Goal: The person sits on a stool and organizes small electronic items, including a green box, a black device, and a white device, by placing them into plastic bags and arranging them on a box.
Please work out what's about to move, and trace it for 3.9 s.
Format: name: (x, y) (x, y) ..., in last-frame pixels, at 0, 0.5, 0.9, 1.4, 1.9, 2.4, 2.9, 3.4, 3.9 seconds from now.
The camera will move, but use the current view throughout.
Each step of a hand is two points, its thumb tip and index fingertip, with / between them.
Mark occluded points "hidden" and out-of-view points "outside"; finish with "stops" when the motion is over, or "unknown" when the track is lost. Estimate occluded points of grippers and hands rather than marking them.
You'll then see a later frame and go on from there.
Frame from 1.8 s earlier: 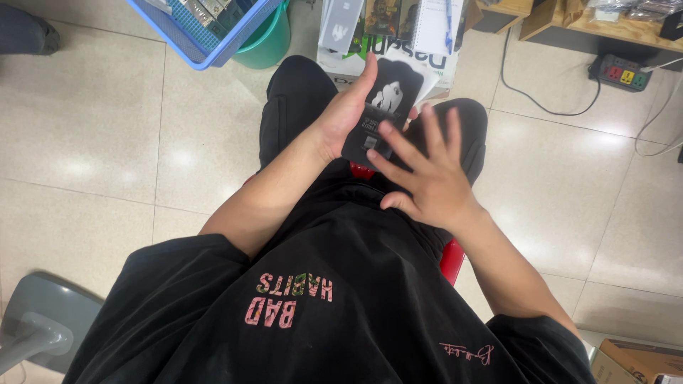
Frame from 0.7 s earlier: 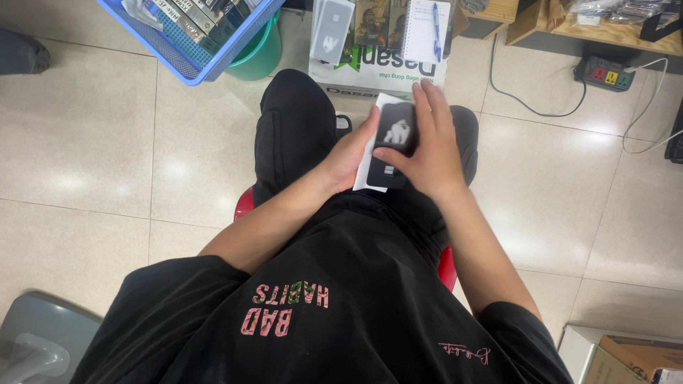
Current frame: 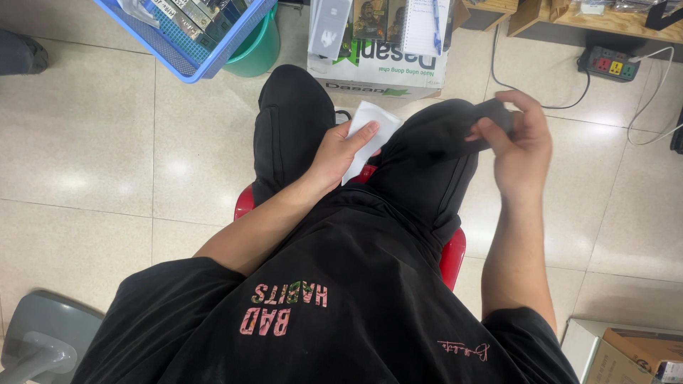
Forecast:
black glass screen protector: (464, 130) (495, 129) (471, 119) (445, 135) (412, 155) (399, 154) (406, 119) (406, 38) (383, 11)
white translucent sleeve: (365, 139) (373, 134) (383, 137) (393, 145) (402, 160) (399, 154) (406, 119) (406, 38) (383, 11)
black glass screen protector: (330, 26) (330, 26) (330, 26) (330, 26) (330, 26) (330, 26) (330, 26) (329, 20) (328, 44)
white translucent sleeve: (330, 26) (330, 26) (330, 26) (330, 26) (330, 26) (330, 26) (330, 26) (329, 20) (328, 44)
left hand: (380, 133)/(381, 134) (381, 138)/(387, 134) (389, 146)/(394, 141) (397, 154)/(401, 144) (405, 162)/(407, 151) (400, 151)/(401, 147) (393, 139)/(390, 137) outside/(343, 6) (348, 22)/(309, 19)
right hand: (485, 129)/(500, 99) (535, 129)/(537, 138) (514, 120)/(512, 135) (478, 131)/(479, 132) (426, 157)/(433, 132) (409, 157)/(429, 124) (428, 109)/(426, 109) (412, 47)/(414, 49) (392, 20)/(397, 24)

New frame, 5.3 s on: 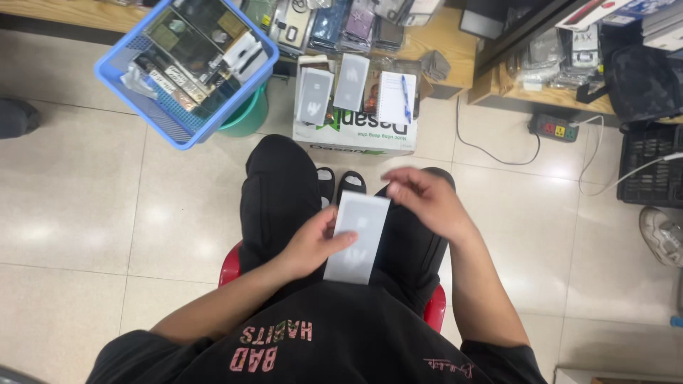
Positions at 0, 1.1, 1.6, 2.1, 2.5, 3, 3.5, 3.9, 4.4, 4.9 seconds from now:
black glass screen protector: (356, 238) (374, 216) (383, 197) (373, 203) (354, 224) (364, 224) (374, 194) (381, 196) (428, 155) (364, 214)
white translucent sleeve: (356, 238) (374, 216) (383, 197) (370, 212) (352, 236) (357, 244) (363, 202) (369, 217) (362, 231) (346, 226)
left hand: (360, 242)/(353, 232) (340, 226)/(336, 208) (350, 223)/(347, 222) (368, 249)/(353, 235) (377, 212)/(387, 214) (386, 240)/(392, 234) (367, 212)/(375, 183) (393, 242)/(373, 174) (375, 229)/(390, 226) (348, 182)/(390, 205)
right hand: (390, 194)/(387, 184) (415, 221)/(412, 219) (389, 212)/(387, 211) (372, 216)/(373, 212) (407, 198)/(400, 199) (388, 201)/(389, 205) (409, 185)/(404, 181) (396, 197)/(395, 198) (459, 153)/(464, 148) (372, 201)/(381, 180)

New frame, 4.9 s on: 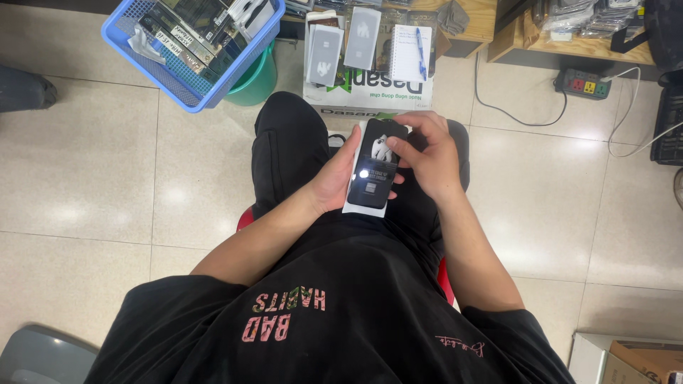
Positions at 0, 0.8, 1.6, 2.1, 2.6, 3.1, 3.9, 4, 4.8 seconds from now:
black glass screen protector: (377, 163) (370, 171) (363, 152) (344, 130) (355, 135) (360, 148) (358, 160) (359, 157) (364, 162)
white translucent sleeve: (359, 177) (357, 184) (381, 123) (355, 92) (365, 96) (384, 118) (381, 124) (384, 122) (367, 112)
left hand: (360, 129)/(404, 154) (357, 141)/(389, 172) (338, 120)/(363, 138) (308, 95)/(361, 107) (317, 101)/(370, 116) (340, 102)/(384, 133) (355, 111)/(380, 137) (351, 111)/(380, 137) (354, 113)/(368, 120)
right hand: (385, 148)/(394, 125) (378, 155)/(392, 117) (351, 226)/(344, 169) (352, 253)/(342, 203) (360, 219)/(360, 175) (408, 203)/(413, 154) (373, 234)/(367, 175) (372, 244)/(365, 184) (382, 188)/(374, 126)

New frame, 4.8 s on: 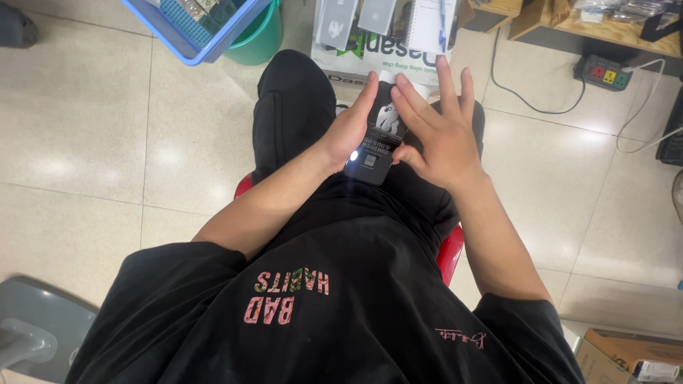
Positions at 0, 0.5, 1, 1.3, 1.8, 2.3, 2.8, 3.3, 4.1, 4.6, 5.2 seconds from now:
black glass screen protector: (379, 134) (373, 123) (379, 140) (373, 119) (369, 103) (406, 161) (424, 163) (380, 199) (346, 156) (338, 173) (339, 174)
white translucent sleeve: (388, 78) (405, 84) (403, 82) (402, 82) (396, 55) (379, 197) (372, 151) (361, 245) (344, 208) (340, 225) (327, 225)
left hand: (377, 77)/(387, 88) (363, 70)/(397, 111) (370, 76)/(386, 75) (344, 67)/(356, 73) (331, 42)/(397, 81) (407, 151)/(426, 181) (376, 137)/(397, 125) (362, 162)/(407, 178) (302, 127)/(380, 149) (302, 145)/(365, 156) (307, 144)/(365, 162)
right hand: (397, 163)/(395, 95) (377, 222)/(359, 173) (383, 167)/(387, 90) (357, 209)/(357, 135) (377, 222)/(372, 173) (399, 170)/(437, 117) (464, 161)/(489, 122) (421, 225)/(428, 163) (357, 278)/(344, 221) (398, 233)/(404, 179) (359, 283)/(336, 244)

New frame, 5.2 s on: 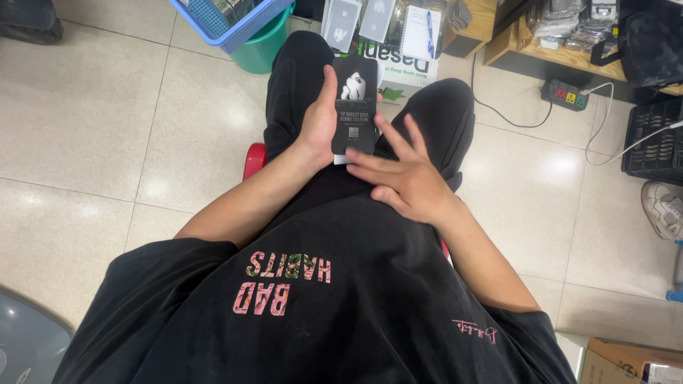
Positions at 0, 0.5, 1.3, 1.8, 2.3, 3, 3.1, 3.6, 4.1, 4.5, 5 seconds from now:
black glass screen protector: (354, 106) (372, 112) (448, 113) (501, 109) (480, 106) (453, 128) (451, 129) (407, 136) (387, 116) (385, 88) (390, 49)
white translucent sleeve: (341, 159) (359, 168) (381, 136) (377, 124) (391, 118) (393, 133) (394, 134) (399, 138) (387, 116) (385, 88) (390, 49)
left hand: (329, 71)/(377, 97) (340, 85)/(387, 92) (394, 120)/(405, 127) (388, 113)/(394, 114) (394, 130)/(394, 125) (396, 140)/(402, 132) (397, 141)/(402, 132) (406, 144)/(413, 137) (408, 97)/(408, 101) (400, 56)/(400, 57) (392, 26)/(388, 32)
right hand: (376, 196)/(351, 171) (354, 165)/(367, 90) (465, 101)/(504, 62) (510, 109)/(527, 95) (521, 111)/(526, 120) (491, 126)/(494, 125) (491, 126)/(493, 130) (423, 134)/(435, 123) (412, 112)/(429, 71) (404, 87)/(427, 56) (406, 63)/(401, 67)

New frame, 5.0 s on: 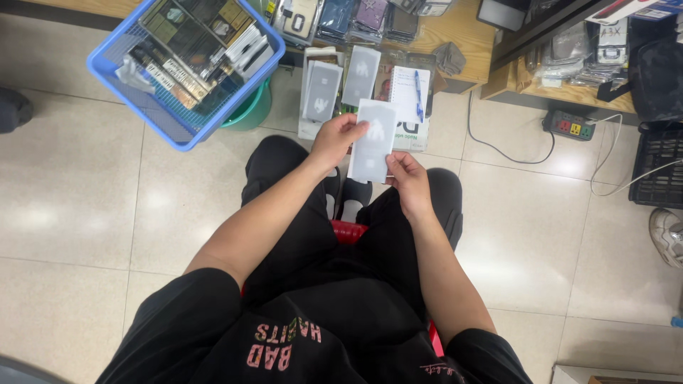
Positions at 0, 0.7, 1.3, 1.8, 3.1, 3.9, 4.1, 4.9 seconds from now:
black glass screen protector: (372, 141) (365, 84) (361, 76) stops
white translucent sleeve: (372, 141) (365, 84) (361, 76) stops
screen protector in white sleeve: (321, 91) (321, 91) (321, 91) (330, 92) (345, 173) (364, 271) (359, 308) (376, 303)
left hand: (373, 126)/(370, 128) (389, 116)/(350, 116) (381, 109)/(361, 97) (379, 109)/(366, 106) (328, 166)/(322, 162) (376, 267)/(383, 254) (371, 309)/(380, 297) (373, 310)/(360, 261)
right hand: (390, 162)/(385, 162) (376, 97)/(381, 97) (371, 101)/(377, 99) (349, 122)/(354, 119) (385, 183)/(386, 178) (398, 238)/(398, 225) (400, 261)/(398, 247) (406, 263)/(409, 265)

